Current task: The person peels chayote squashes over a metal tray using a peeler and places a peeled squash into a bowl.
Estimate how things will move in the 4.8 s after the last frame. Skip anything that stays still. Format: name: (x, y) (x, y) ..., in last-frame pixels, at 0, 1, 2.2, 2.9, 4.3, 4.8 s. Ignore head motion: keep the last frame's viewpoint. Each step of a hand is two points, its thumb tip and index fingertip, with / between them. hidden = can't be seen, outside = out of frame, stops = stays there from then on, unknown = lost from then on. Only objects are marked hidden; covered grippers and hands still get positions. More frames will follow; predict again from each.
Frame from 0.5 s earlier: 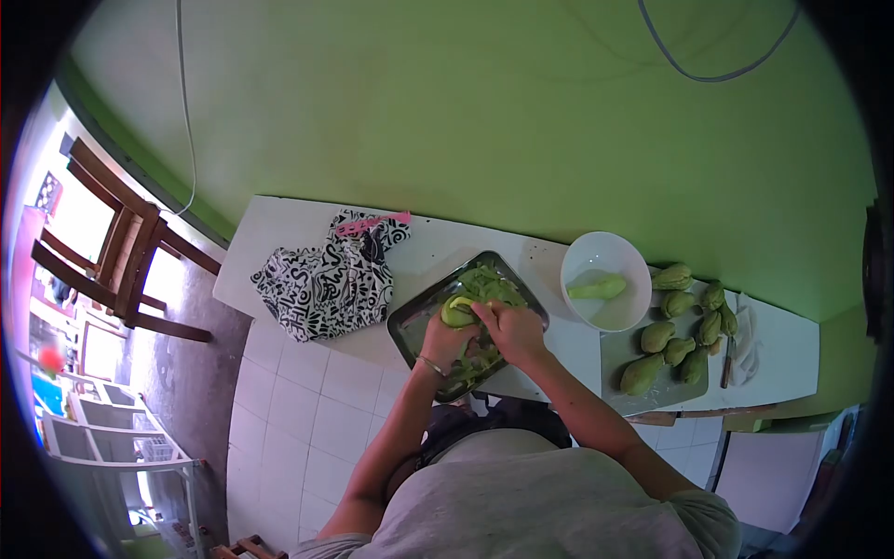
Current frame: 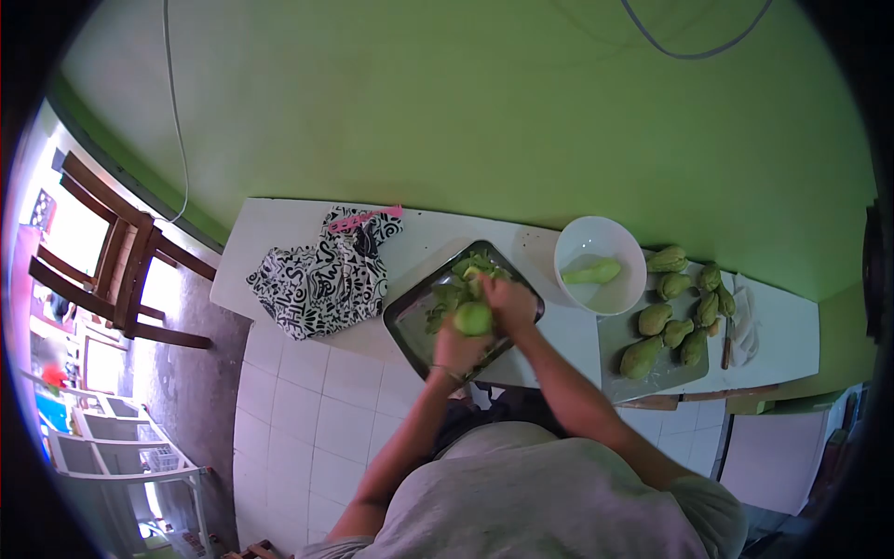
green chayote squash: (472, 319) (457, 308) (463, 306) (483, 321) (458, 311) (440, 311)
yellow-green vegetable peeler: (474, 275) (465, 294) (474, 292) (473, 269) (461, 308) (445, 292)
left hand: (479, 326)/(470, 311) (471, 323)/(446, 294) (483, 323)/(462, 290) (493, 337)/(463, 305) (477, 330)/(464, 296) (461, 321)/(441, 300)
right hand: (476, 278)/(492, 296) (476, 297)/(487, 308) (490, 294)/(502, 314) (481, 276)/(498, 295) (469, 313)/(490, 319) (453, 295)/(473, 308)

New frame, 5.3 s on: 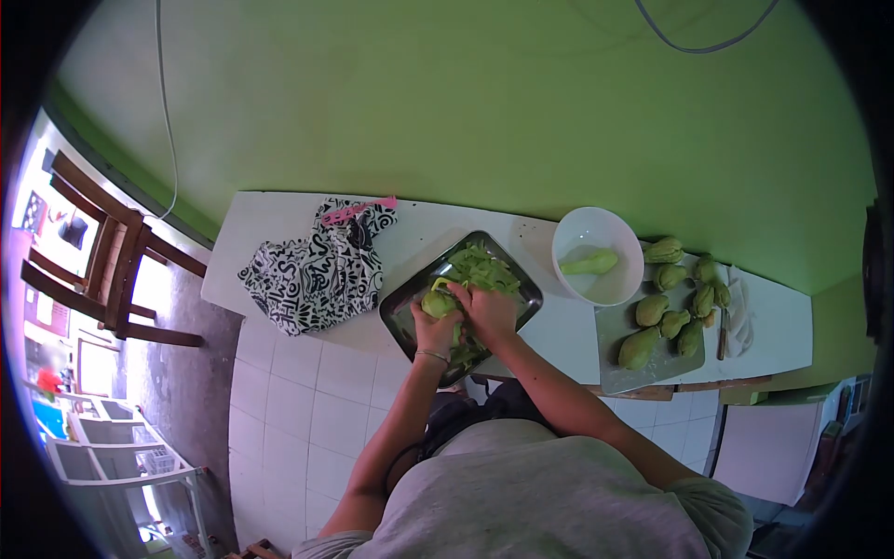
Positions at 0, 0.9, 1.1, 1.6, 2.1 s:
green chayote squash: (439, 305) (481, 312) (461, 304) (443, 296) (452, 299)
yellow-green vegetable peeler: (444, 285) (478, 257) (472, 278) (443, 281) (459, 283)
left hand: (460, 313)/(432, 297) (499, 332)/(479, 300) (480, 319)/(459, 287) (465, 311)/(441, 288) (470, 315)/(449, 287)
right hand: (453, 288)/(471, 304) (486, 264)/(503, 279) (483, 285)/(498, 298) (454, 282)/(475, 293) (472, 289)/(490, 299)

